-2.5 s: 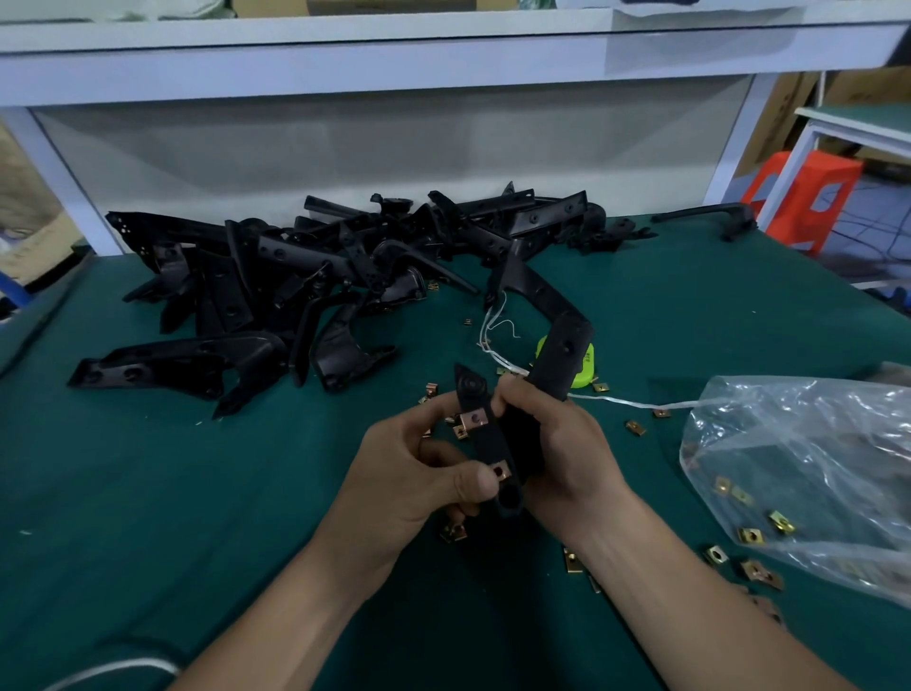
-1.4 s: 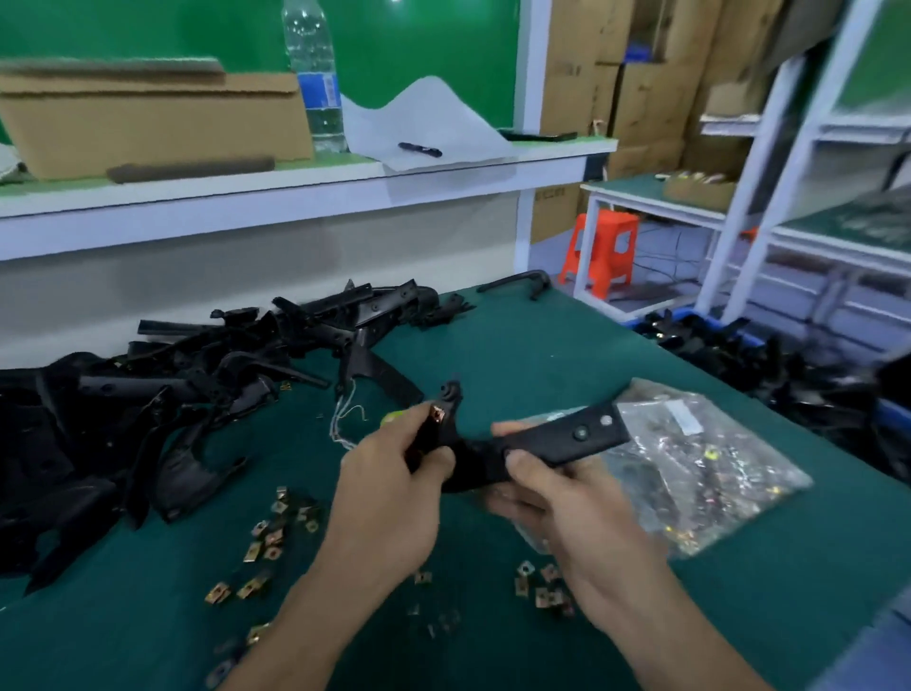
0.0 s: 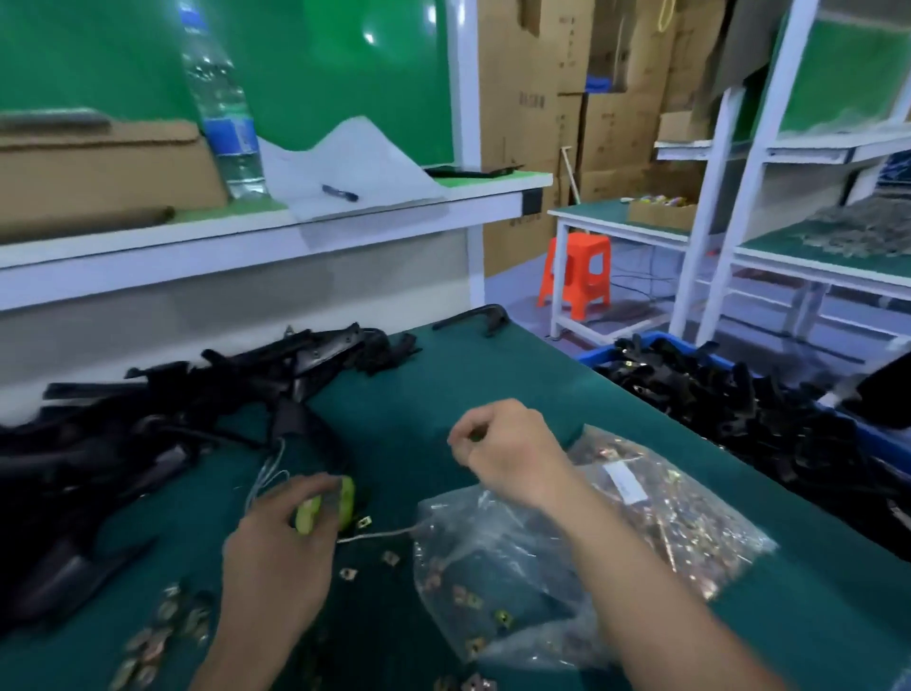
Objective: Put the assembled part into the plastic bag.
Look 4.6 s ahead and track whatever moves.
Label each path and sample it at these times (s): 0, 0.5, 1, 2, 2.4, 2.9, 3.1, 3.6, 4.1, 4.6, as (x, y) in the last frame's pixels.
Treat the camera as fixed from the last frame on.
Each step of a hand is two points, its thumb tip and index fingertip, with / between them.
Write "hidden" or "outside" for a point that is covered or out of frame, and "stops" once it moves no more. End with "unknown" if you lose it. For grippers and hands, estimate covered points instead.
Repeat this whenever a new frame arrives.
black angled plastic bracket: (299, 423) (294, 420) (273, 409) (291, 558) (290, 555) (300, 546) (296, 551) (248, 595) (280, 543) (286, 561)
small brass metal clip: hidden hidden hidden hidden hidden hidden hidden (171, 642) (169, 635) (157, 623)
left hand: (335, 498)/(348, 482) (177, 638)/(177, 601) (163, 593)/(145, 588) (126, 624)/(146, 607) (213, 651)/(221, 608) (225, 640)/(236, 614) (193, 630)/(203, 641) (170, 620)/(177, 624) (179, 655)/(177, 618) (148, 610)/(169, 633)
right hand: (466, 448)/(447, 455) (302, 446)/(312, 417) (289, 434)/(277, 417) (268, 599)/(288, 579) (268, 574)/(290, 575) (289, 569)/(286, 563) (292, 570)/(282, 562) (196, 595)/(188, 609) (168, 638)/(185, 624) (267, 577)/(274, 576)

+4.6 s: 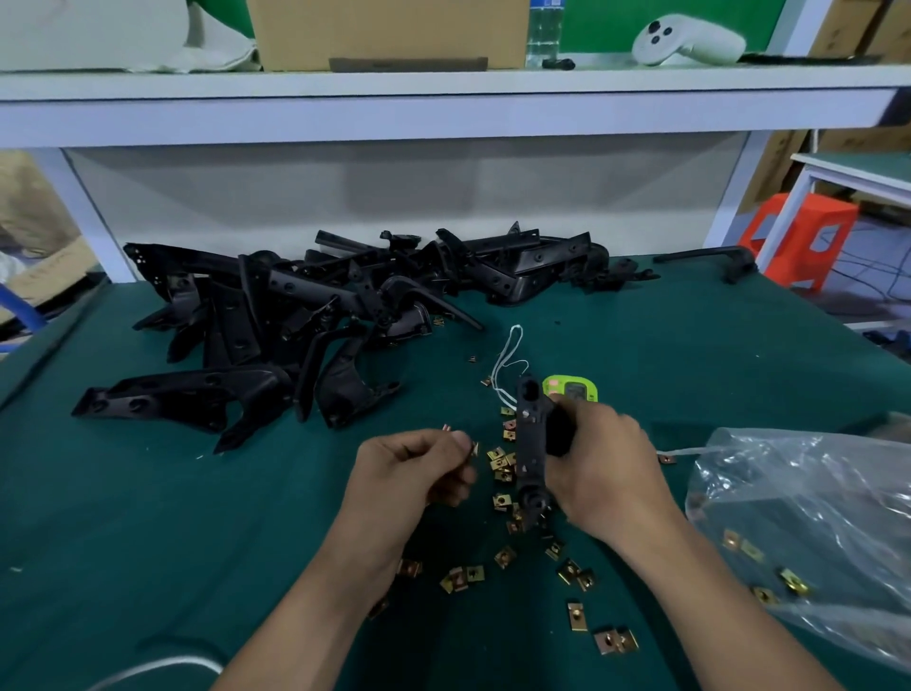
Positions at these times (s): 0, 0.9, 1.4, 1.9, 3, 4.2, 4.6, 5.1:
black angled plastic bracket: (538, 439) (514, 453) (509, 459) (534, 436) (529, 441) (519, 458) (525, 450) (532, 441)
small brass metal clip: (473, 447) (478, 447) (489, 454) (518, 410) (515, 412) (509, 430) (508, 429) (516, 418)
small brass metal clip: hidden hidden hidden hidden hidden (485, 464) (463, 466) (495, 455)
left hand: (471, 433)/(476, 460) (470, 430)/(475, 470) (482, 433)/(478, 481) (492, 504)/(505, 485) (470, 467)/(466, 475) (472, 471)/(499, 454) (494, 466)/(468, 471) (479, 453)/(500, 460)
right hand: (534, 445)/(549, 447) (542, 464)/(526, 431) (541, 475)/(518, 448) (541, 453)/(546, 419) (539, 459)/(540, 420) (517, 461)/(507, 473) (526, 455)/(535, 434) (544, 449)/(551, 431)

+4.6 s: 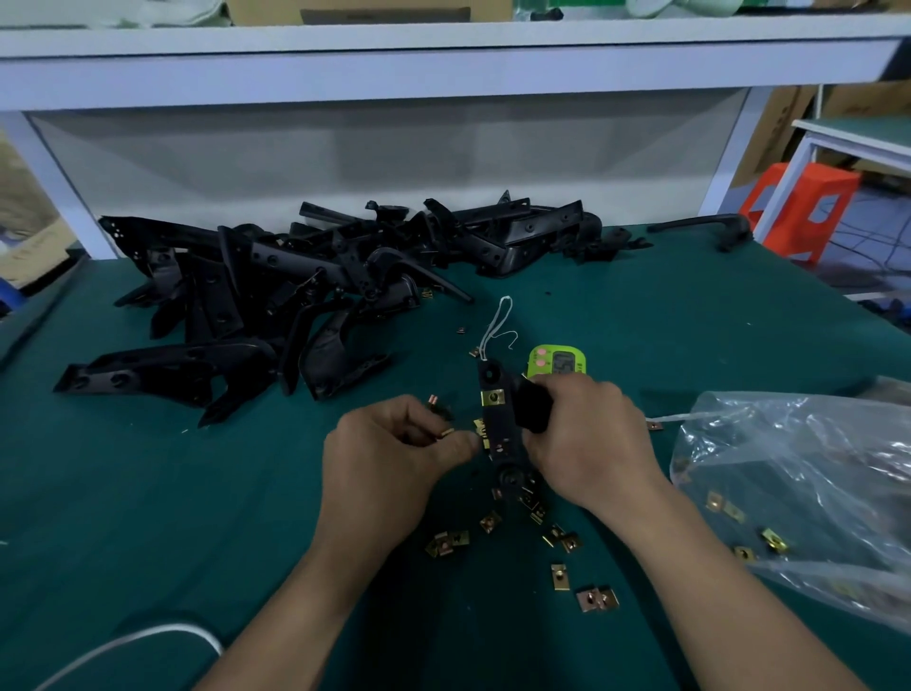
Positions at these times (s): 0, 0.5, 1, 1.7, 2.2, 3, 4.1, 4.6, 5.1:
black angled plastic bracket: (511, 417) (519, 409) (516, 411) (510, 413) (512, 415) (498, 410) (489, 415) (482, 419) (471, 405)
small brass metal clip: (494, 398) (503, 386) (502, 388) (497, 391) (496, 395) (467, 392) (458, 406) (450, 412) (430, 399)
small brass metal clip: (447, 433) (479, 421) (488, 431) (487, 444) (496, 449) (478, 441) (459, 452) (452, 459) hidden
left hand: (478, 433)/(452, 437) (464, 420)/(483, 426) (485, 410)/(487, 462) (480, 409)/(474, 466) (491, 429)/(488, 472) (499, 435)/(464, 494) (487, 428)/(475, 441) (475, 436)/(461, 460) (451, 400)/(434, 444)
right hand: (512, 422)/(522, 402) (531, 416)/(538, 399) (524, 416)/(531, 396) (510, 424)/(528, 406) (516, 430)/(532, 413) (522, 437)/(537, 428) (527, 436)/(509, 414) (519, 435)/(500, 411) (489, 437)/(487, 418)

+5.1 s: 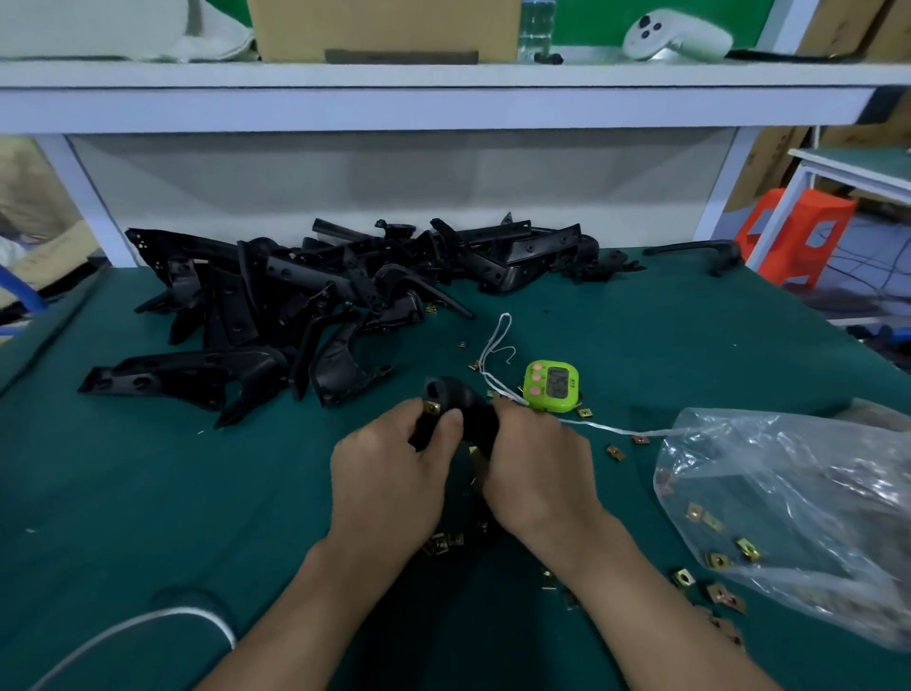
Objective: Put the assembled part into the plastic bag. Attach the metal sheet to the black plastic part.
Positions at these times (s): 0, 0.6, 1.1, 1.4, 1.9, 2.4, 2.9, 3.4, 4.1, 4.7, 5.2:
black angled plastic bracket: (470, 415) outside outside hidden hidden hidden hidden hidden hidden hidden hidden
black angled plastic bracket: (423, 286) (423, 286) (423, 286) (423, 286) (423, 286) (416, 282) (451, 301) (466, 369) (475, 383) (463, 393) (473, 389)
small brass metal clip: (431, 407) (872, 369) hidden hidden hidden hidden hidden hidden hidden hidden hidden
left hand: (451, 409)/(434, 449) (867, 377)/(812, 419) outside (847, 340)/(884, 328) (403, 314)/(411, 355) (398, 431)/(407, 406) (368, 454)/(405, 430) (369, 441)/(398, 397) (405, 436)/(402, 415) (412, 463)/(420, 424) (412, 464)/(427, 428)
right hand: (486, 445)/(484, 427) outside/(904, 486) outside outside (501, 322)/(490, 323) (432, 319)/(439, 277) (467, 320)/(453, 322) (469, 419)/(489, 427) (421, 450)/(439, 426) (414, 449)/(432, 442) (420, 451)/(440, 445)

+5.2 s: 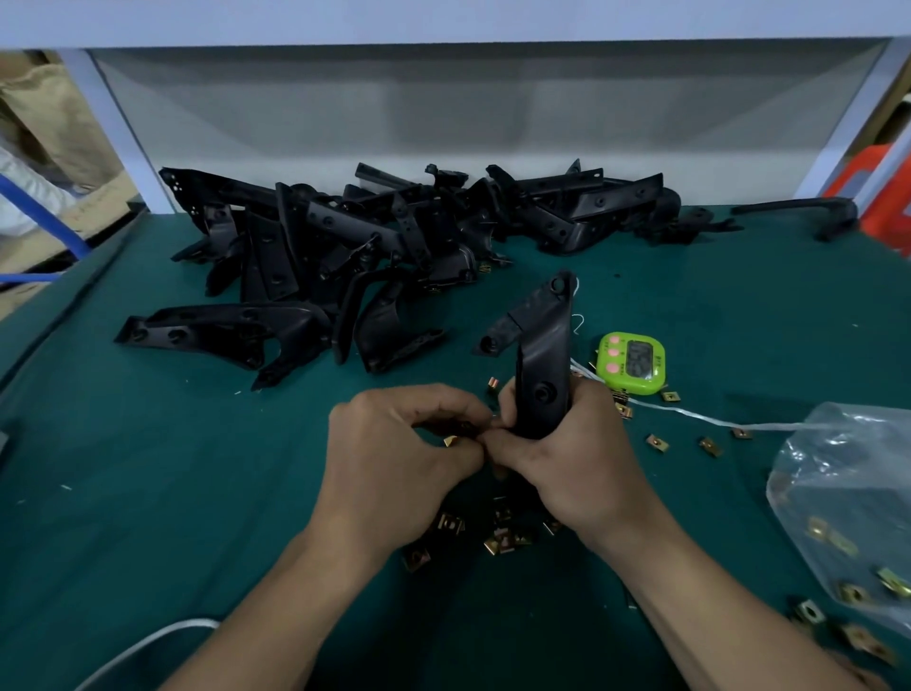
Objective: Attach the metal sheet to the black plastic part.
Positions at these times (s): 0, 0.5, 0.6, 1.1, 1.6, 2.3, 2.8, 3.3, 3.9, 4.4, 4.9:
black angled plastic bracket: (544, 363) (541, 362) (528, 362) (539, 366) (545, 383) (542, 393) (542, 390) (533, 392) (531, 390) (528, 389) (547, 376)
small brass metal clip: (481, 432) (484, 424) (478, 425) (492, 435) (500, 445) (494, 436) (502, 434) (501, 438) (494, 428) (506, 430) (494, 425)
left hand: (473, 448)/(496, 409) (478, 432)/(498, 404) (476, 437)/(488, 407) (488, 448)/(494, 431) (496, 457)/(503, 443) (489, 442)/(486, 433) (509, 431)/(493, 467) (511, 437)/(485, 486) (507, 436)/(479, 486) (520, 434)/(496, 482) (503, 426)/(497, 442)
right hand: (483, 434)/(509, 429) (498, 424)/(503, 418) (491, 434)/(490, 411) (494, 441)/(497, 429) (511, 456)/(506, 438) (496, 453)/(498, 431) (496, 449)/(497, 432) (491, 450)/(490, 443) (484, 427)/(490, 440) (499, 429)/(489, 439) (497, 425)/(501, 432)

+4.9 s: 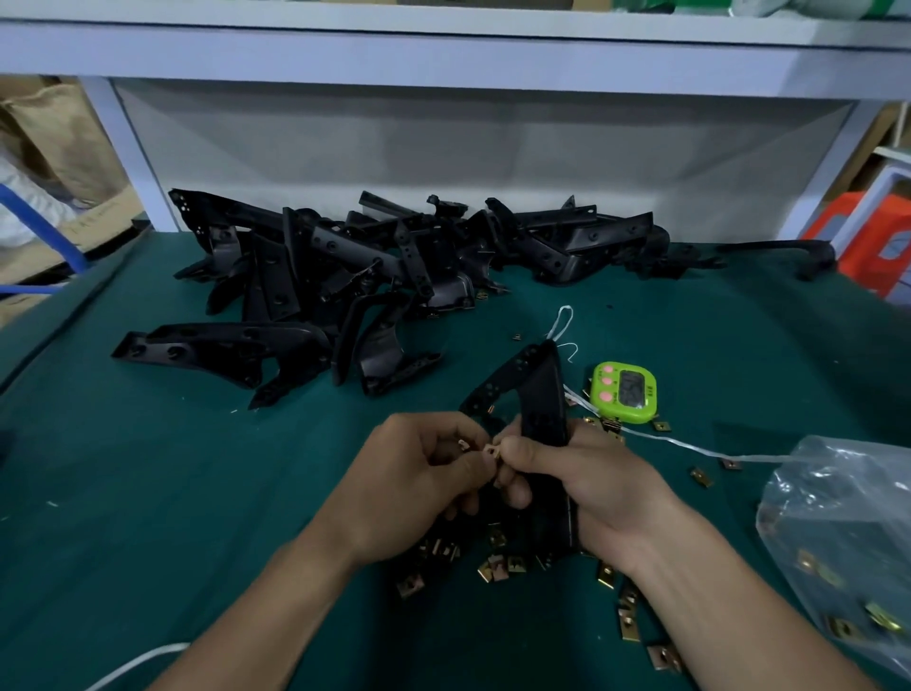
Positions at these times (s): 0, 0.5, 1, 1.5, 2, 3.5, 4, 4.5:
black angled plastic bracket: (542, 403) (529, 410) (537, 401) (536, 371) (551, 377) (530, 399) (532, 413) (535, 426)
small brass metal clip: (491, 450) (491, 437) (490, 437) (507, 433) (522, 430) hidden hidden hidden
small brass metal clip: hidden hidden hidden hidden hidden (512, 490) (477, 447) (482, 436)
left hand: (500, 451)/(493, 467) (504, 443)/(478, 485) (503, 439)/(492, 477) (450, 435)/(443, 421) (501, 468)/(501, 430) (508, 485)/(524, 464) (485, 460)/(497, 448) (477, 438)/(478, 425)
right hand: (493, 450)/(497, 457) (488, 439)/(492, 459) (489, 437)/(496, 453) (535, 424)/(559, 431) (529, 417)/(533, 430) (548, 419)/(563, 428) (558, 456)/(543, 452) (579, 460)/(523, 449)

